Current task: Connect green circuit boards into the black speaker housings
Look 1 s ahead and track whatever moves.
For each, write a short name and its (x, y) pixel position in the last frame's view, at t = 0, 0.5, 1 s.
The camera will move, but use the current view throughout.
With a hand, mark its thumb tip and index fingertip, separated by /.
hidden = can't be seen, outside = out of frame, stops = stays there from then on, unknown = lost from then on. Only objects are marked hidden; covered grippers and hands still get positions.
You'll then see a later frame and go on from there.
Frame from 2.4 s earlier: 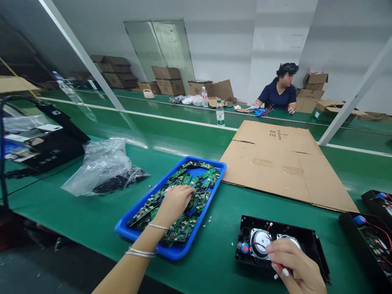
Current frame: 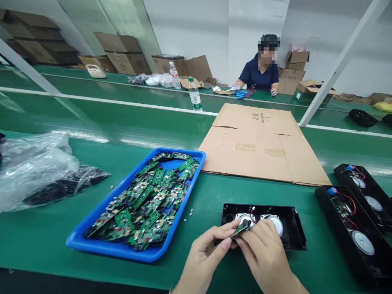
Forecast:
green circuit board: (239, 229) (200, 258) (242, 249)
red and black wire with white connector: hidden (231, 245) (249, 238)
left hand: (232, 237)/(235, 238) (202, 263)/(213, 240) (251, 256)/(247, 235)
right hand: (244, 235)/(238, 243) (250, 240)/(257, 261) (261, 230)/(258, 233)

